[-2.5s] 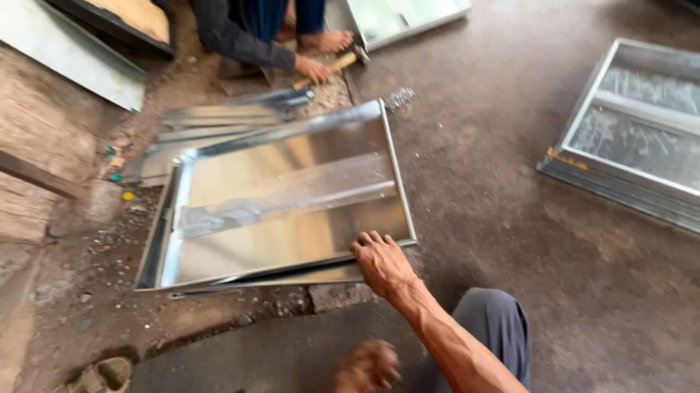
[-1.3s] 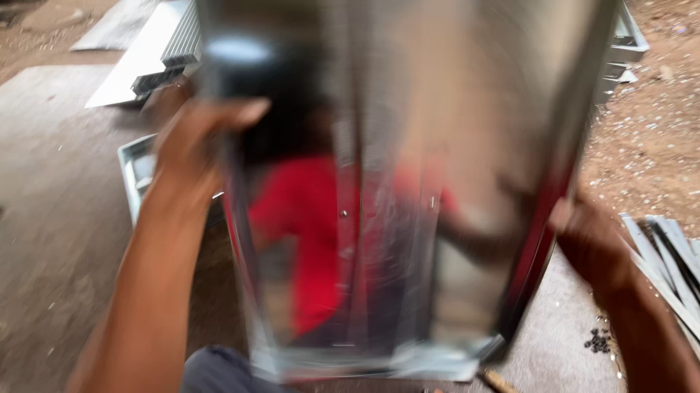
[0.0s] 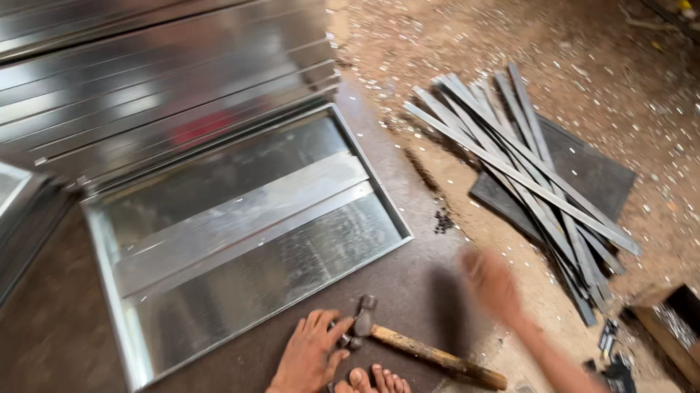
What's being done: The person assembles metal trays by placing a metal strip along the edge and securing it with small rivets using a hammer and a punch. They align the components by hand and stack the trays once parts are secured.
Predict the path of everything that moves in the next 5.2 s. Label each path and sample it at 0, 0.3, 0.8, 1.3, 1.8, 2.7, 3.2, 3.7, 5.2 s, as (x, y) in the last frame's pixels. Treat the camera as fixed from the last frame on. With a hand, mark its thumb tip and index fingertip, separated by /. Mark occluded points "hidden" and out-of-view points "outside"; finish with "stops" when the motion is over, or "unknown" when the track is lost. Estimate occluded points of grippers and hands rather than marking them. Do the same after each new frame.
flat metal strip: (521, 178) (540, 174) (524, 266) (298, 330) (295, 325) (295, 325) (283, 341) (294, 326) (251, 348)
wooden-handled ball-peen hammer: (418, 349) (418, 349) (418, 349) (415, 352) (426, 364) stops
left hand: (335, 348)/(338, 323) (338, 347)/(334, 323) (325, 321)/(312, 303) (217, 373)/(235, 370) (275, 364)/(271, 356) outside outside outside outside
right hand: (467, 263)/(469, 266) (538, 174)/(549, 157) (461, 257)/(458, 255) (414, 367)/(418, 340) (525, 380)/(525, 367) (426, 332)/(423, 313) (222, 385)/(200, 364) (248, 383)/(230, 368) (417, 201)/(416, 199)

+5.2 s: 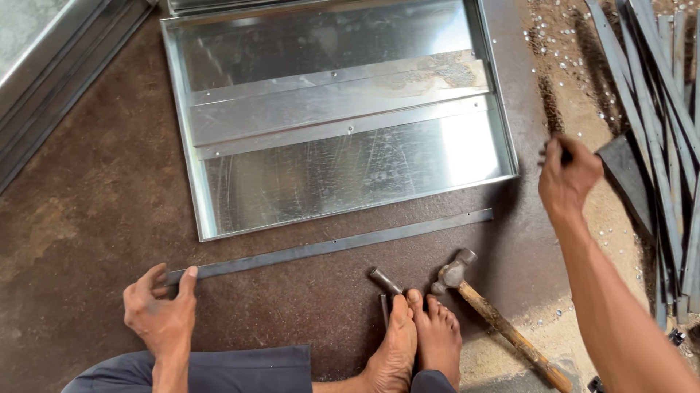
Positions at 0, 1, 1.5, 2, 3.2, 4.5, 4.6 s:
galvanized metal tray: (339, 104) (339, 104) (339, 104) (339, 104) (341, 111) (353, 118) (353, 118)
flat metal strip: (334, 245) (343, 242) (347, 240) (367, 224) (366, 214) hidden hidden
wooden-handled ball-peen hammer: (498, 322) (498, 322) (498, 322) (498, 322) (498, 322) (521, 310) (542, 286)
thin steel punch: (384, 309) (384, 309) (384, 309) (384, 309) (384, 309) (385, 206) (465, 172)
left hand: (193, 272)/(168, 269) (196, 272)/(165, 276) (200, 272)/(170, 275) (206, 261)/(184, 232) (195, 254)/(202, 239) (417, 218)/(417, 208) (478, 177)/(480, 168)
right hand: (549, 143)/(547, 139) (501, 206)/(502, 199) (501, 206)/(504, 198) (522, 202)/(529, 192) (518, 184)/(501, 172) (537, 355)/(539, 348) (548, 333)/(545, 334)

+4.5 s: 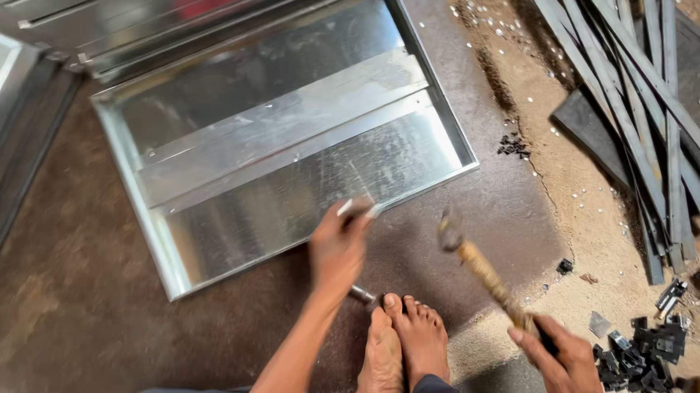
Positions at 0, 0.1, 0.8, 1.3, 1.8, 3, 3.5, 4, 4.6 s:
wooden-handled ball-peen hammer: (494, 288) (510, 257) (571, 179) (600, 189) (545, 256) (522, 238) (529, 261) (498, 274) (281, 293)
thin steel punch: (348, 207) (420, 160) (464, 170) (468, 169) (397, 280) (397, 280) (397, 280) (309, 267) (175, 248)
left hand: (367, 217)/(367, 207) (420, 166)/(421, 156) (458, 154)/(477, 145) (455, 155)/(472, 151) (406, 246)/(415, 210) (448, 154)/(464, 156) (446, 155)/(460, 149) (406, 263)/(402, 250) (156, 274)/(150, 269)
right hand: (517, 330)/(521, 322) (522, 307)/(522, 308) (572, 253)/(562, 276) (578, 261)/(569, 268) (554, 305)/(551, 328) (390, 325)/(397, 309) (396, 314)/(405, 300) (406, 322)/(399, 291) (393, 290)/(372, 271)

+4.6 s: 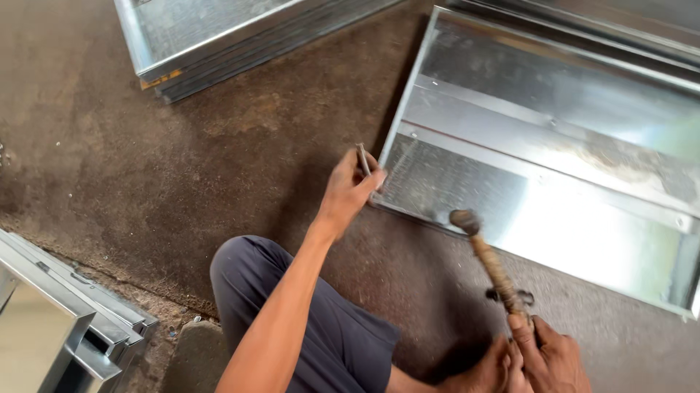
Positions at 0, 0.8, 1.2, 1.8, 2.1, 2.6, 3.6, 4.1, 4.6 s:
wooden-handled ball-peen hammer: (498, 278) (460, 266) (437, 212) (497, 262) (488, 262) (531, 259) hidden hidden (483, 257)
thin steel punch: (364, 163) (363, 168) (352, 163) (392, 188) (394, 189) (401, 188) (427, 261) stops
thick steel rivet-setting punch: (520, 297) (520, 297) (520, 297) (520, 297) (520, 297) (520, 297) (520, 280) (387, 180) (393, 183)
left hand: (391, 182)/(383, 173) (386, 169)/(360, 170) (382, 169)/(354, 164) (387, 182)/(395, 165) (390, 187)/(398, 172) (393, 189)/(400, 178) (505, 291)/(511, 265) (381, 186)/(398, 165) (375, 187)/(394, 169)
right hand: (523, 340)/(519, 311) (495, 301)/(504, 302) (476, 315)/(467, 252) (525, 306)/(542, 307) (518, 305)/(534, 307) (526, 302)/(530, 289) unknown

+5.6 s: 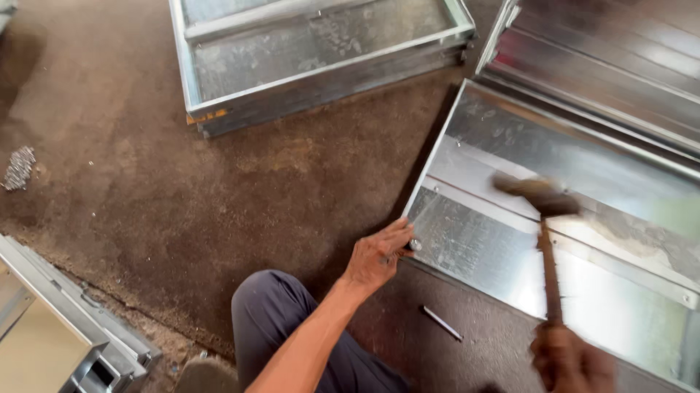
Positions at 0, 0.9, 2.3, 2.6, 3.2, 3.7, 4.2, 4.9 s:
galvanized metal tray: (560, 221) (560, 221) outside outside (598, 236) (593, 218) stops
wooden-handled ball-peen hammer: (550, 267) outside outside outside outside outside (645, 381) outside
thin steel punch: (442, 323) (442, 323) (442, 323) (442, 323) (442, 323) (448, 335) (538, 260) (543, 315)
thick steel rivet-setting punch: (413, 246) outside outside outside outside outside outside hidden
left hand: (390, 250)/(413, 231) (477, 296)/(479, 273) outside outside (509, 323)/(522, 303) (442, 338)/(447, 324) (539, 269)/(555, 262) (536, 295)/(555, 302)
right hand: (560, 331)/(547, 334) outside outside outside (560, 351)/(540, 332) outside outside outside

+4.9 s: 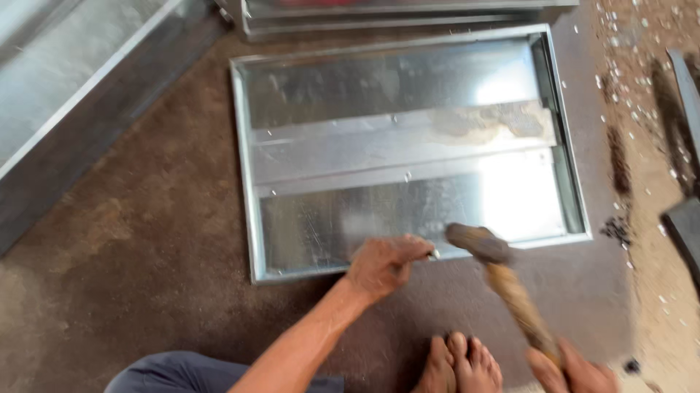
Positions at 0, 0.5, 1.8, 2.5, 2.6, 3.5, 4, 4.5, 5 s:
galvanized metal tray: (405, 151) (405, 151) (405, 151) (405, 151) (405, 151) (405, 151) (265, 229) outside outside
wooden-handled ball-peen hammer: (520, 308) (507, 323) (515, 340) (642, 373) (612, 375) (542, 368) hidden hidden hidden
thin steel punch: (431, 254) (429, 257) (441, 314) (441, 314) (441, 314) (441, 314) hidden hidden hidden
thick steel rivet-setting punch: hidden hidden (422, 247) (427, 255) (426, 252) (434, 325) hidden hidden hidden
left hand: (409, 244)/(428, 242) (412, 247)/(425, 246) (397, 250)/(420, 240) (405, 252)/(425, 242) (403, 252)/(427, 246) (395, 290)/(395, 264) outside outside (3, 121)/outside
right hand: (524, 344)/(534, 337) (548, 373)/(553, 344) (447, 362)/(461, 344) (444, 356)/(455, 334) (442, 357)/(455, 330) (543, 334)/(560, 305) (482, 198)/(471, 156) outside outside

